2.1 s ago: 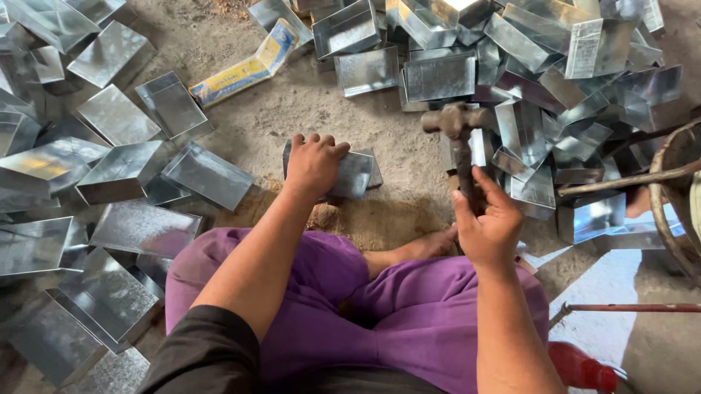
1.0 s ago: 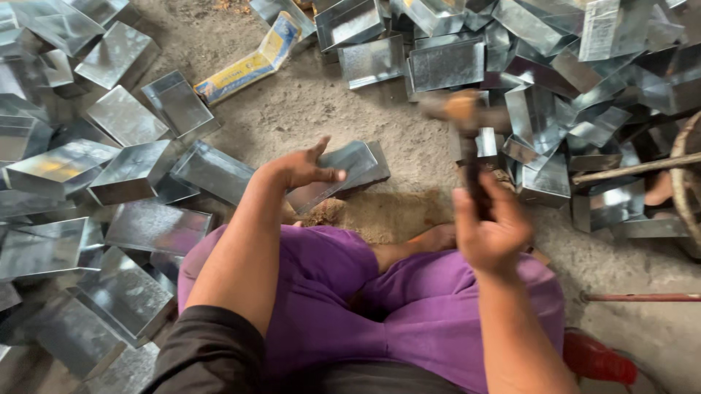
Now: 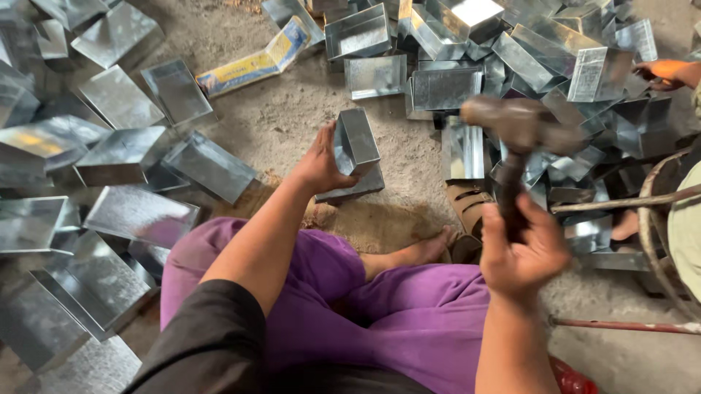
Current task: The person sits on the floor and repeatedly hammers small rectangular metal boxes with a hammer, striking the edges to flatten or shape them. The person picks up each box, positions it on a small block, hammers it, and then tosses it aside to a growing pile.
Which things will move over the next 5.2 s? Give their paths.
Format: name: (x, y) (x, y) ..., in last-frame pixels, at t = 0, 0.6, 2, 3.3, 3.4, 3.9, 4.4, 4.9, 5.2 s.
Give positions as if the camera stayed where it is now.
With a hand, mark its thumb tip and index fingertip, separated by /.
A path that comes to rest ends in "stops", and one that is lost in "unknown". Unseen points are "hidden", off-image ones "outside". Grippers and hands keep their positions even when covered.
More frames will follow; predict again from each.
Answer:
ball-peen hammer: (515, 153) (410, 181) (473, 148) (421, 155) (421, 155) (439, 158) (442, 153) (429, 150) (387, 183)
rectangular metal box: (355, 142) (355, 146) (357, 172) (365, 166) (366, 163) (336, 176) (325, 183) (331, 170) (332, 168)
left hand: (358, 181)/(332, 120) (358, 184)/(335, 119) (355, 209)/(342, 140) (363, 204)/(349, 138) (362, 205)/(348, 139) (354, 210)/(339, 151) (302, 180)/(312, 125) (328, 208)/(335, 139) (325, 204)/(330, 139)
right hand: (487, 212)/(510, 198) (418, 218)/(427, 200) (454, 191)/(470, 175) (425, 188)/(436, 170) (423, 192)/(433, 173) (433, 191)/(447, 171) (437, 191)/(450, 170) (428, 190)/(440, 172) (408, 202)/(408, 183)

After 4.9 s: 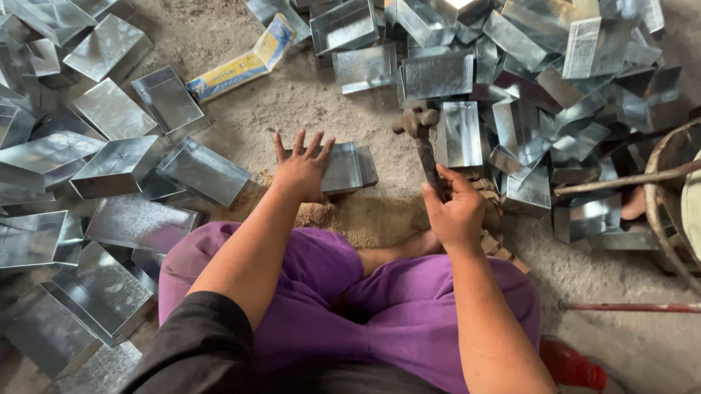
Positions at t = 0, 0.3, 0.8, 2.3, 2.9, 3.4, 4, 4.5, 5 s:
ball-peen hammer: (424, 144) (383, 180) (373, 186) (393, 186) (398, 204) (448, 153) (392, 161) (377, 166) (543, 171)
rectangular metal box: (329, 169) (329, 167) (336, 183) hidden hidden hidden hidden hidden hidden
rectangular metal box: (115, 166) (115, 166) (115, 166) (115, 166) (109, 188) (314, 164) (327, 146) (332, 146) (315, 161)
left hand: (327, 207)/(331, 138) (323, 202)/(326, 138) (312, 224)/(329, 149) (174, 259)/(147, 233) (172, 213)/(176, 210) (327, 174)/(331, 174) (332, 184)/(319, 117) (333, 187)/(319, 121) (321, 147)/(299, 136)
right hand: (425, 185)/(435, 166) (405, 198)/(405, 179) (376, 210)/(378, 198) (383, 202)/(385, 197) (396, 221)/(397, 224) (418, 197)/(425, 177) (389, 180)/(392, 169) (377, 184)/(385, 181) (502, 197)/(495, 167)

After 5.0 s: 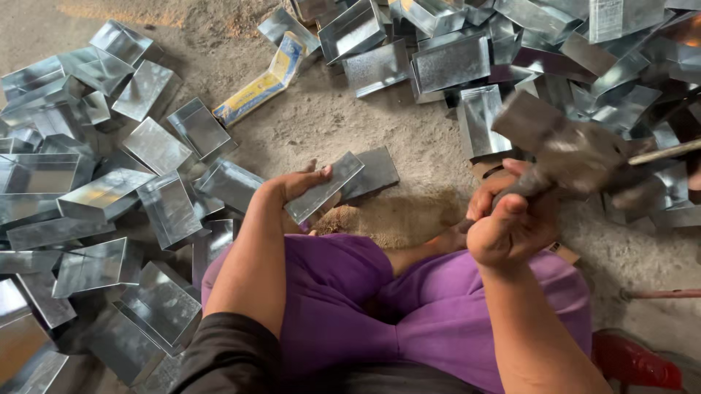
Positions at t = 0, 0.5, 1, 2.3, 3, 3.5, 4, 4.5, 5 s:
ball-peen hammer: (542, 170) (399, 167) (438, 149) (588, 184) (419, 164) (423, 153) (339, 127) (366, 108) (337, 155)
rectangular metal box: (324, 188) (324, 189) (336, 154) (322, 196) (334, 190) (348, 167) (356, 170) stops
left hand: (330, 171)/(311, 163) (331, 173)/(312, 162) (345, 192)/(306, 136) (324, 186)/(321, 182) (340, 192)/(313, 155) (332, 171)/(310, 139) (333, 178)/(326, 162) (337, 176)/(330, 160) (339, 180)/(329, 159)
right hand: (500, 205)/(493, 172) (403, 190)/(404, 180) (442, 191)/(440, 193) (551, 214)/(547, 168) (421, 180)/(423, 194) (421, 190)/(435, 162) (337, 166)/(349, 165) (355, 151)/(358, 138) (354, 183)/(356, 159)

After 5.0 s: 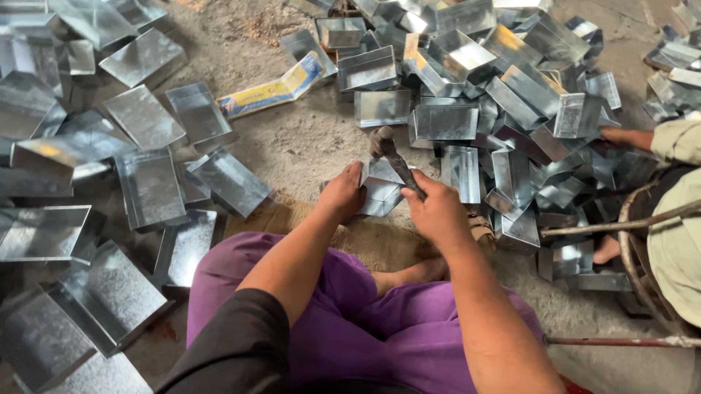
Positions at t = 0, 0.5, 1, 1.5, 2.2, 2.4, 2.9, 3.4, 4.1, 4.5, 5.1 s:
ball-peen hammer: (396, 164) (458, 205) (456, 197) (407, 208) (424, 210) (457, 198) (495, 196) (551, 178) (451, 144) (451, 182) (429, 200)
rectangular metal box: (381, 186) (352, 191) (365, 166) (363, 170) (369, 167) (388, 175) (355, 174) (393, 185) (393, 184) (386, 194) (354, 184)
left hand: (363, 187)/(360, 165) (368, 190)/(375, 157) (341, 160)/(340, 158) (342, 163)/(340, 161) (350, 157)/(350, 142) (367, 159)/(373, 146) (371, 172)/(378, 169) (373, 178)/(377, 160) (371, 177)/(372, 165) (369, 178)/(383, 165) (364, 177)/(375, 171)
right hand: (405, 193)/(411, 173) (449, 223)/(448, 228) (447, 222)/(453, 208) (410, 228)/(416, 216) (426, 234)/(429, 222) (448, 221)/(458, 207) (476, 210)/(477, 206) (531, 214)/(535, 206) (444, 184)/(453, 167) (452, 209)/(461, 192) (431, 220)/(437, 213)

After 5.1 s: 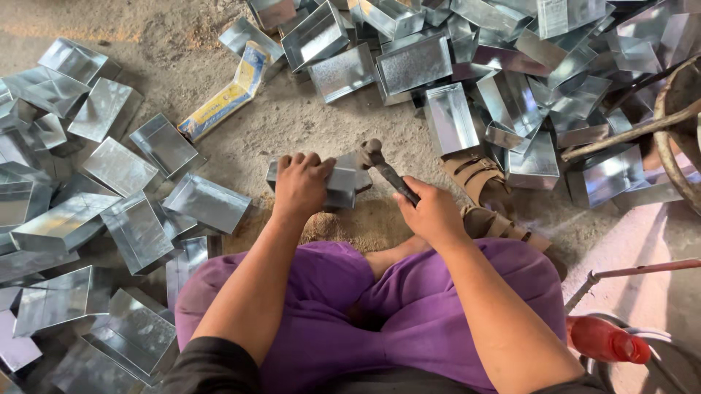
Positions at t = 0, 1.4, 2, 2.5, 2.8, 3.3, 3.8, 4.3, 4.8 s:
ball-peen hammer: (387, 172) (412, 153) (377, 162) (393, 152) (366, 180) (386, 167) (387, 156) (368, 185) (362, 193)
rectangular metal box: (314, 183) (311, 190) (305, 192) (308, 182) (305, 184) (304, 191) (314, 190) (308, 188) (366, 225)
left hand: (320, 172)/(331, 161) (320, 189)/(295, 155) (306, 187)/(287, 169) (313, 218)/(295, 158) (311, 219)/(294, 157) (324, 204)/(313, 162) (319, 230)/(305, 164) (305, 225)/(286, 166) (341, 263)/(356, 188)
right hand: (395, 193)/(401, 181) (421, 178)/(427, 157) (385, 190)/(388, 169) (398, 184)/(403, 168) (376, 200)/(375, 187) (391, 193)/(397, 179) (391, 184)/(397, 172) (375, 204)/(381, 188) (361, 223)/(365, 211)

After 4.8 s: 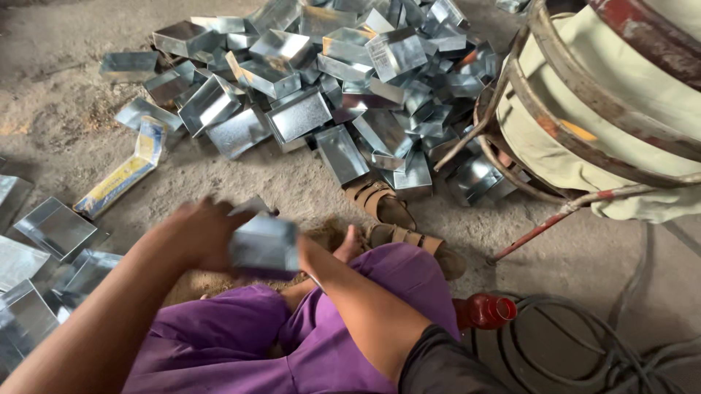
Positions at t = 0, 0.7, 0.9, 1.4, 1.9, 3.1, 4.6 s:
ball-peen hammer: (272, 224) (271, 234) (287, 239) (300, 212) (305, 217) (278, 179) (263, 184)
rectangular metal box: hidden hidden hidden outside (92, 261) (231, 218) (218, 233)
left hand: (240, 282)/(250, 214) (167, 328)/(136, 308) (94, 370)/(86, 372) (82, 382)/outside (101, 299)/(104, 293) (240, 249)/(221, 196) (218, 222)/(204, 212)
right hand: (276, 252)/(280, 241) (275, 259)/(282, 240) (285, 258)/(293, 238) (300, 231)/(306, 229) (304, 229)/(310, 228) (291, 202)/(291, 192) (276, 203)/(276, 190)

